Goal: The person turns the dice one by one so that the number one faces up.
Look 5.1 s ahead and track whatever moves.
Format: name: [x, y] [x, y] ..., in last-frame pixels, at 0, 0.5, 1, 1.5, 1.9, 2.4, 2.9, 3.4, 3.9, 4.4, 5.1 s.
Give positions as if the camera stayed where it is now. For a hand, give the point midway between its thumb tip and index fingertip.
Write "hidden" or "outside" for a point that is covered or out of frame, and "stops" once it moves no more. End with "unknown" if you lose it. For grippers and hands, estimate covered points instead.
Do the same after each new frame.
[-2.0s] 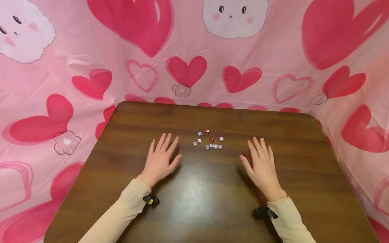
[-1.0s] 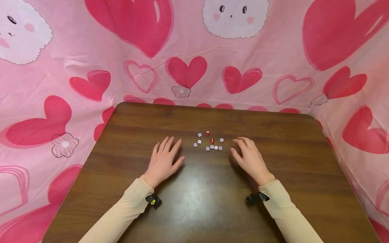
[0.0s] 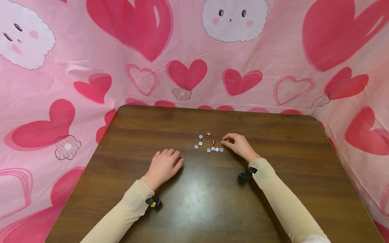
small white die: [222, 142] [222, 143] [224, 143] [225, 144] [228, 152] [225, 160] [221, 165] [217, 166] stops
left hand: [180, 159] [179, 160] [179, 161] [179, 163] [179, 163] [180, 164] [182, 166] [190, 156] [196, 148] [198, 150] [197, 151]
right hand: [223, 143] [223, 144] [225, 145] [226, 146] [229, 154] [225, 164] [221, 168] [218, 169] stops

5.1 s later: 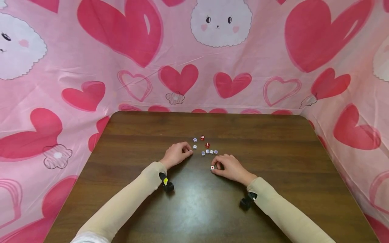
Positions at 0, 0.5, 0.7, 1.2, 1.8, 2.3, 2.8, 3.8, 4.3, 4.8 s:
small white die: [212, 168] [212, 168] [212, 168] [211, 167] [204, 168] stops
small white die: hidden [191, 153] [190, 155] [194, 163] [200, 168] stops
left hand: [192, 153] [191, 156] [190, 158] [194, 166] [201, 171] stops
right hand: [213, 171] [213, 172] [213, 171] [211, 171] [204, 172] [204, 172] [209, 157] [214, 157] [214, 158] [215, 161]

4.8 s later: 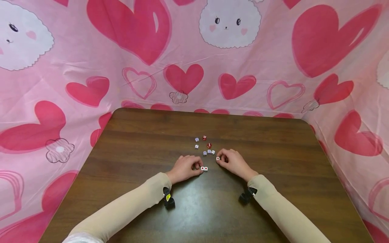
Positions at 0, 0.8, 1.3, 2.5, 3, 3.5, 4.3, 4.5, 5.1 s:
small white die: [218, 159] [211, 169] stops
left hand: [202, 172] [203, 172] [203, 172] [196, 153] [197, 147] [198, 150] [197, 153] stops
right hand: [217, 161] [211, 173] stops

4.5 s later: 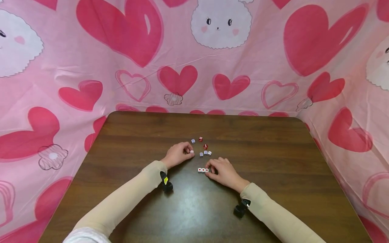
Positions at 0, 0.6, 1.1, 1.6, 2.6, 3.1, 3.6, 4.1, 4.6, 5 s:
small white die: [191, 152] [192, 153] [192, 159] [193, 164] [196, 169] stops
left hand: [193, 154] [192, 155] [192, 161] [193, 168] [196, 172] stops
right hand: [206, 174] [206, 174] [206, 174] [206, 174] [205, 173] [205, 173] [209, 165] [209, 153] [209, 157] [209, 157]

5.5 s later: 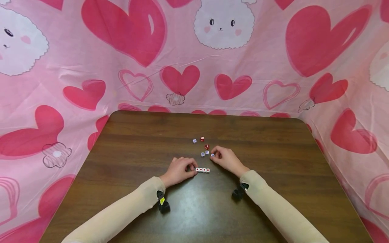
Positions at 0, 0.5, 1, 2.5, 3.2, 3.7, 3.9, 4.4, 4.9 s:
small white die: [212, 155] [212, 155] [213, 154] [212, 171] stops
left hand: [197, 172] [197, 172] [197, 172] [198, 173] [197, 172] [192, 160] [190, 150] [193, 141] [194, 144]
right hand: [211, 157] [211, 157] [211, 157] [211, 174] stops

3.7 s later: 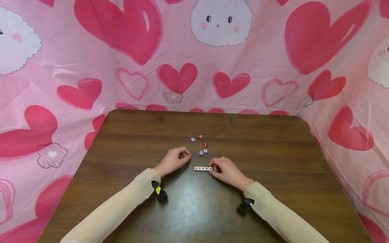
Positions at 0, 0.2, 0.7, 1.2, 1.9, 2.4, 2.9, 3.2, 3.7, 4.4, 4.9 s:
small white die: [193, 139] [193, 139] [192, 139] [193, 141] [192, 142] [191, 143] [191, 148] [191, 154] [191, 166] stops
left hand: [190, 159] [189, 149] [191, 139] [192, 142] [192, 145] [191, 145] [191, 151] [190, 157] [190, 169] stops

